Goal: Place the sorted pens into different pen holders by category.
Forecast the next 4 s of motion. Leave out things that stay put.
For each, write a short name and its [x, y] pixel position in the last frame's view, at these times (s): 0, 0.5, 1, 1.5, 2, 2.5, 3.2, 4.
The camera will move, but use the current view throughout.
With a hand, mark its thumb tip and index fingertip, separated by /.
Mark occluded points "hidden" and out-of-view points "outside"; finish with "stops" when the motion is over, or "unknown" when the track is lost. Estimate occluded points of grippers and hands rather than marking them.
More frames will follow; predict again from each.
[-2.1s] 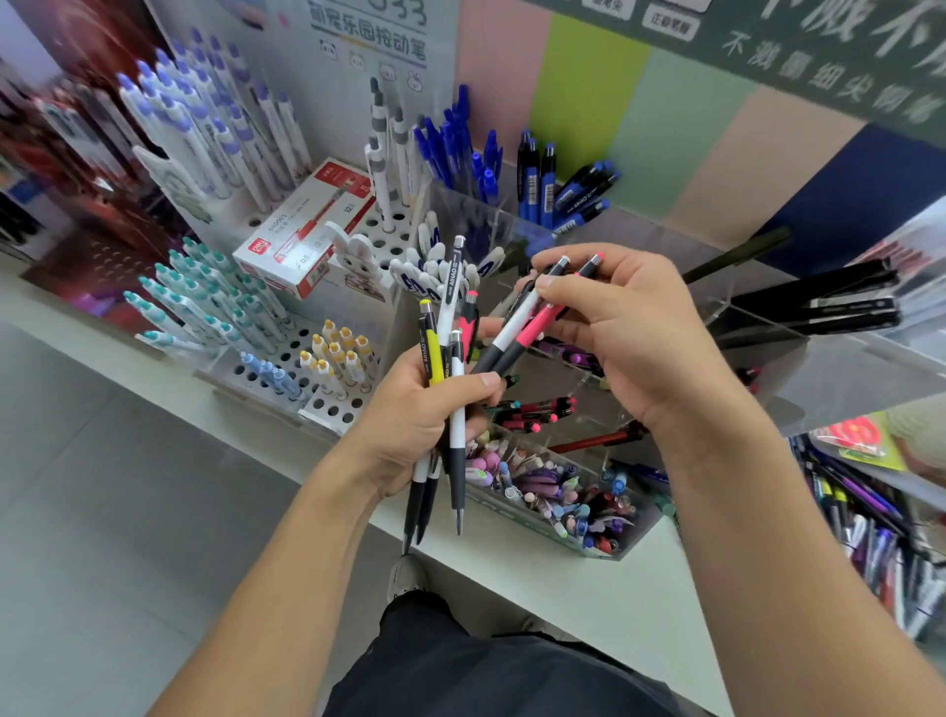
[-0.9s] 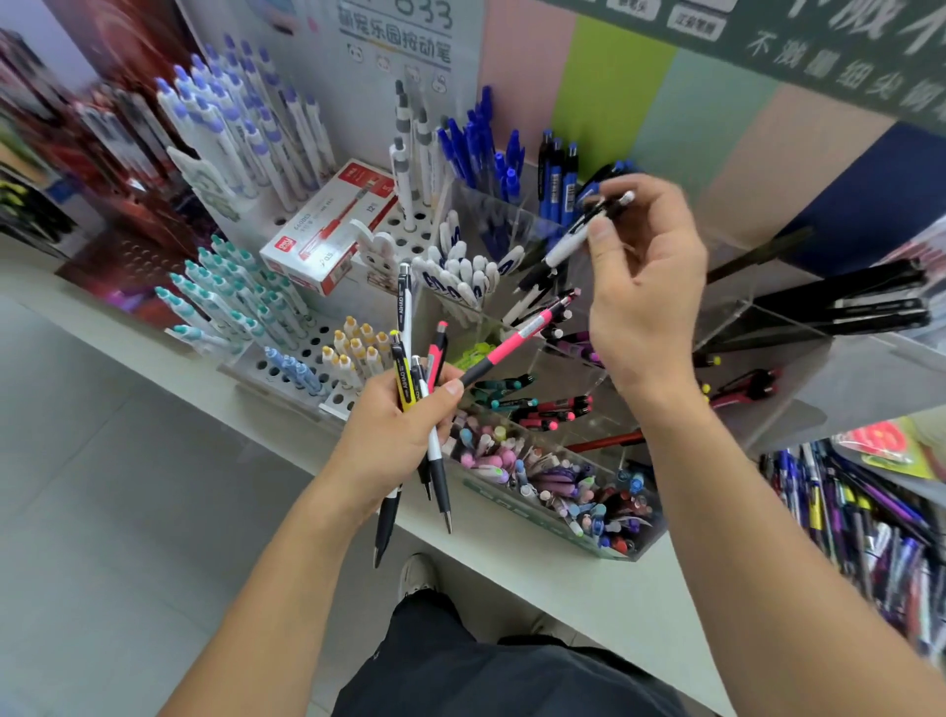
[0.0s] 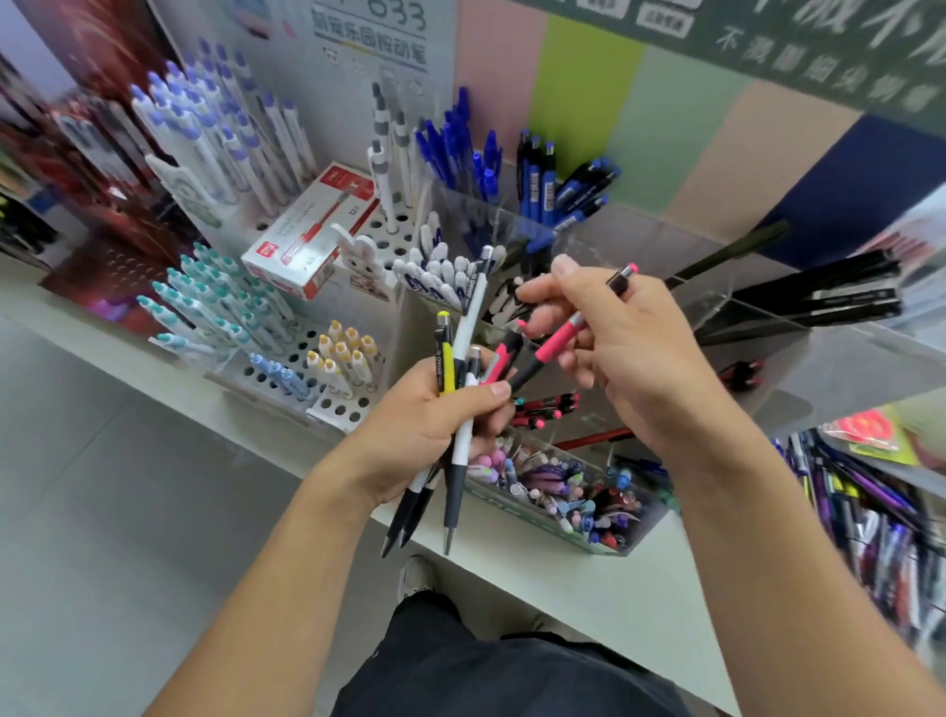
bunch of white and yellow pens: [446, 414] [507, 413] [425, 412] [442, 419] [436, 423] [433, 433] [459, 409] [452, 396]
pink pen with black grip: [563, 336] [606, 387] [705, 359] hidden hidden hidden hidden hidden
pink pen with black grip: [495, 367] [562, 377] [652, 348] hidden hidden hidden hidden hidden
bunch of pink pens: [541, 411] [541, 411] [541, 411] [546, 418] [535, 416] [538, 415] [514, 399] [550, 408]
white pen with black grip: [470, 318] [541, 319] [424, 325] [450, 334] [445, 336] [444, 342] [471, 362] [462, 351]
yellow pen with black grip: [445, 370] [513, 368] [416, 372] [442, 383] [434, 387] [433, 396] [463, 400] [457, 386]
left hand: [509, 388]/[506, 389] [556, 423]/[546, 397] [469, 381]/[447, 375] [489, 386]/[470, 385] [481, 389]/[469, 393] [480, 402]/[466, 403] [496, 402]/[485, 400] [488, 402]/[473, 382]
right hand: [559, 264]/[527, 295] [578, 337]/[573, 358] [696, 304]/[689, 329] [552, 412]/[555, 405] [541, 418]/[543, 374] [555, 431]/[538, 416] [506, 441]/[518, 390] [533, 401]/[531, 399]

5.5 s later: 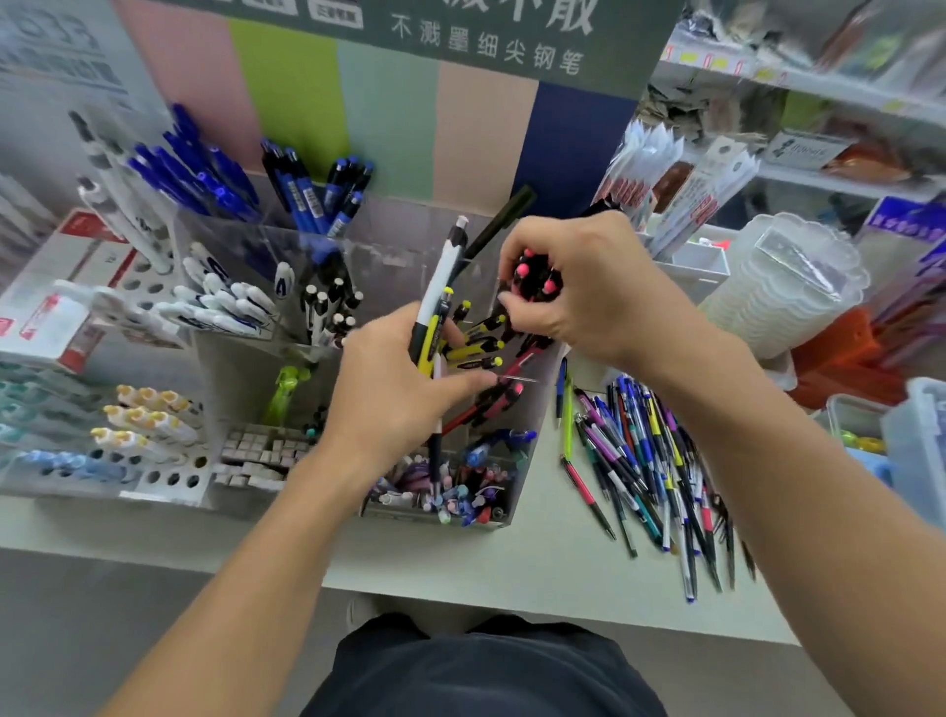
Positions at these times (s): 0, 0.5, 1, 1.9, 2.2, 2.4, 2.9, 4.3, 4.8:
bunch of white and yellow pens: [430, 350] [408, 364] [408, 388] [403, 427] [302, 445] [195, 480] [198, 449] [314, 344] [287, 371]
bunch of pink pens: [532, 281] [521, 335] stops
white pen with black grip: [436, 291] [411, 306] [411, 328] [444, 341] [517, 238] [401, 370] hidden hidden hidden
bunch of white pens: hidden hidden hidden hidden hidden hidden hidden [369, 320] [301, 368]
yellow pen with black grip: [432, 340] [409, 352] [408, 377] [417, 400] [291, 390] [141, 420] [142, 395] [236, 361] [258, 355]
left hand: [496, 370]/[455, 350] [470, 379]/[435, 356] [462, 393]/[439, 377] [473, 432]/[463, 408] [347, 380]/[350, 386] [182, 379]/[185, 396] [157, 350]/[179, 373] [262, 311]/[280, 282] [311, 345]/[306, 372]
right hand: [509, 295]/[509, 282] [488, 336]/[499, 317] [507, 418]/[520, 422] [447, 300]/[447, 343] [553, 180]/[521, 207] [420, 343]/[410, 337] [290, 293]/[297, 287] [351, 393]/[400, 428] [288, 462]/[327, 440]

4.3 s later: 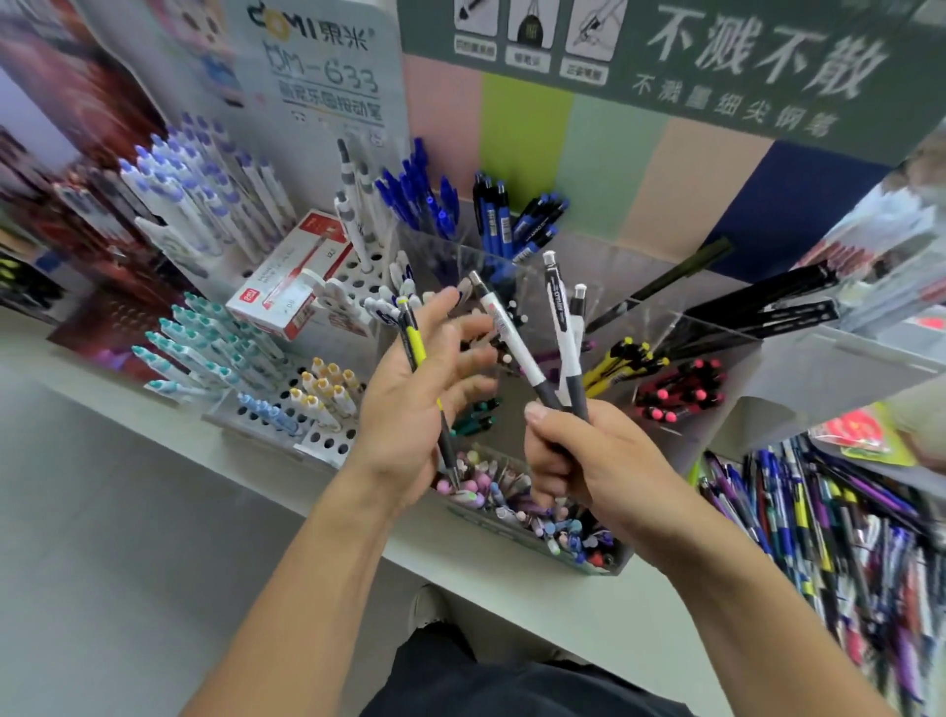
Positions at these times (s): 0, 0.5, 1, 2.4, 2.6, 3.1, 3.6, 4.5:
bunch of white and yellow pens: [495, 359] [461, 377] [466, 396] hidden hidden hidden hidden hidden
bunch of white pens: [550, 347] [472, 377] [478, 399] [484, 302] hidden hidden hidden hidden
yellow pen with black grip: [420, 359] [432, 357] [453, 385] [399, 364] [397, 359] [591, 384] [613, 378] [607, 395]
left hand: [461, 323]/[471, 298] [486, 359]/[474, 381] [504, 422]/[484, 432] [429, 365]/[452, 351] [429, 363]/[436, 351] [588, 398]/[602, 404] [569, 394]/[566, 355] [811, 611]/[807, 602]
right hand: [518, 411]/[560, 454] [454, 460]/[481, 447] [477, 376]/[483, 372] [490, 267]/[479, 264] [452, 305]/[463, 313] [601, 384]/[600, 382] [623, 380]/[625, 381] [803, 619]/[835, 632]

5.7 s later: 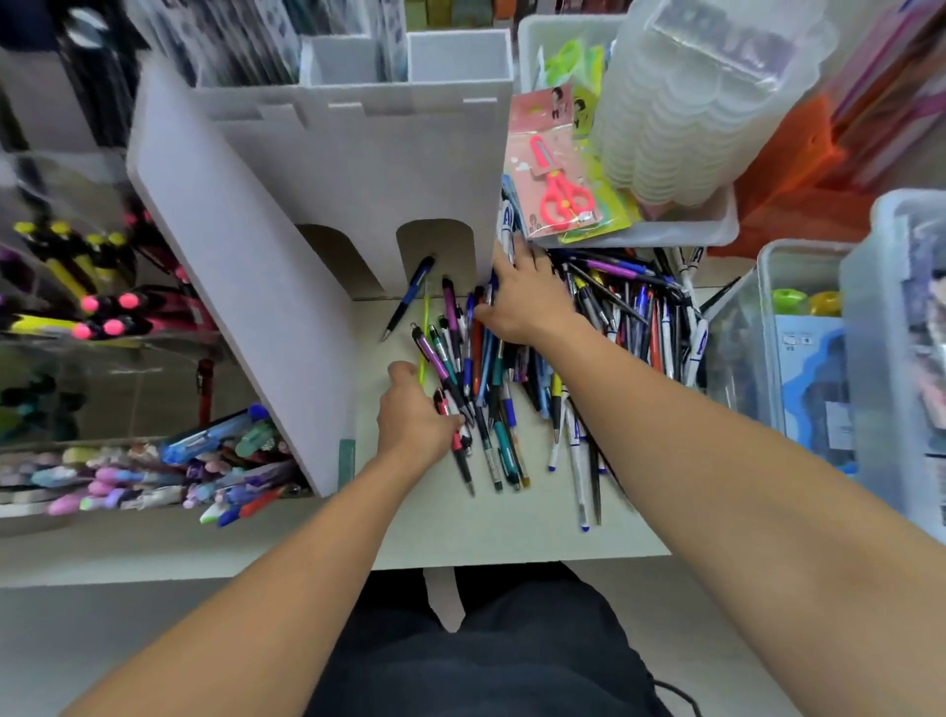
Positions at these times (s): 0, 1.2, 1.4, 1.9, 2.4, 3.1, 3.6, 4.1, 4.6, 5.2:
left hand: [461, 415]/[418, 371] [428, 325]/[410, 290] [426, 317]/[422, 302] [512, 301]/[512, 274] [532, 300]/[529, 239] [546, 291]/[529, 251] [500, 330]/[507, 273] [459, 351]/[468, 299] [426, 355]/[428, 317] [474, 375]/[402, 350]
right hand: [477, 307]/[498, 235] [482, 323]/[506, 281] [510, 297]/[534, 261] [562, 310]/[600, 268] [635, 294]/[640, 249] [579, 298]/[593, 262] [576, 284]/[592, 269] [544, 289]/[544, 249] [477, 290]/[499, 231] [494, 358]/[498, 341]

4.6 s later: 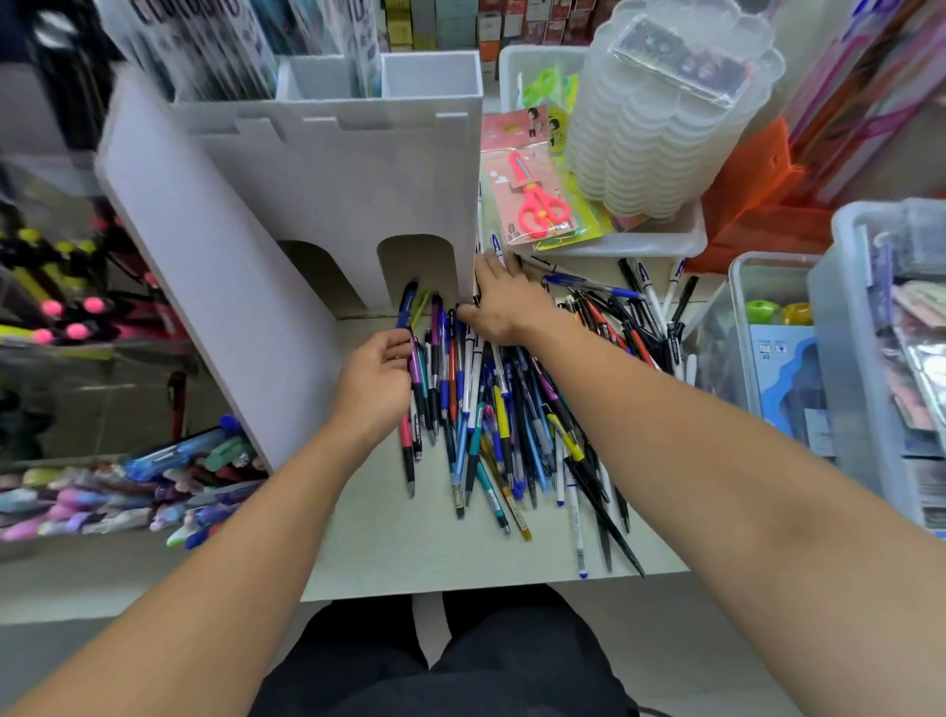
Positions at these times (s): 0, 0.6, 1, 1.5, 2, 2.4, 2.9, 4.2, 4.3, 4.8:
pile of assorted pens: [540, 384] [529, 403] [525, 397] [532, 408] [539, 393] [554, 380] [540, 403] [499, 374] [490, 376] [523, 383]
bunch of purple, teal and blue pens: hidden hidden hidden hidden hidden hidden hidden [387, 400] [394, 400] [410, 386]
left hand: [409, 371]/[411, 333] [458, 392]/[386, 368] [403, 382]/[391, 366] [405, 412]/[380, 391] [446, 414]/[397, 376] [446, 412]/[398, 377] [432, 414]/[401, 377] [393, 413]/[381, 409] [409, 405]/[388, 408] [455, 380]/[395, 392]
right hand: [461, 308]/[482, 251] [477, 373]/[481, 356] [477, 397]/[479, 382] [603, 376]/[691, 360] [522, 382]/[619, 341] [555, 405]/[646, 412] [517, 515]/[624, 454] [436, 437]/[450, 423] [425, 434]/[439, 421] [521, 445]/[512, 435]

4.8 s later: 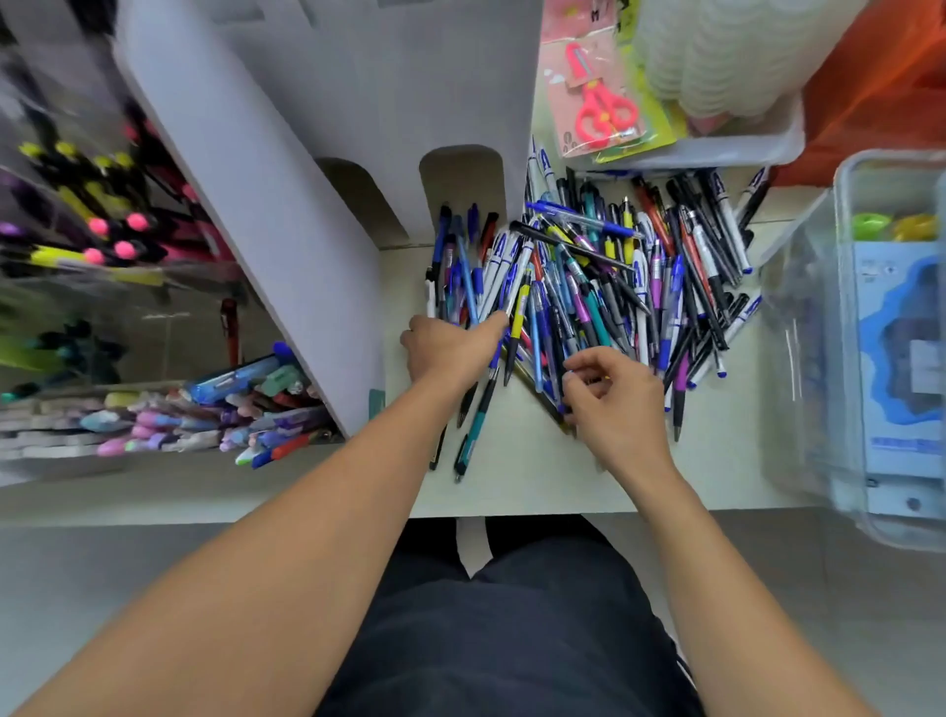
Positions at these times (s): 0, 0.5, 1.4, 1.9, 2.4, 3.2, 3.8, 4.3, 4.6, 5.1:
pile of assorted pens: [599, 296] [100, 369] stops
bunch of purple, teal and blue pens: [455, 318] [428, 326] [347, 226] outside outside outside outside outside outside outside
long black pen: hidden hidden [199, 492] outside outside outside [197, 363] hidden hidden hidden
pink pen with black grip: hidden hidden hidden outside outside outside outside outside outside [120, 189]
left hand: [502, 311]/[440, 324] [438, 330]/[439, 338] [445, 277]/[385, 325] outside outside outside outside outside outside/[6, 356] outside/[24, 348]
right hand: [571, 378]/[562, 368] [532, 331]/[528, 333] outside outside outside [68, 295]/outside [185, 357]/[188, 318] outside outside [112, 173]/[132, 163]

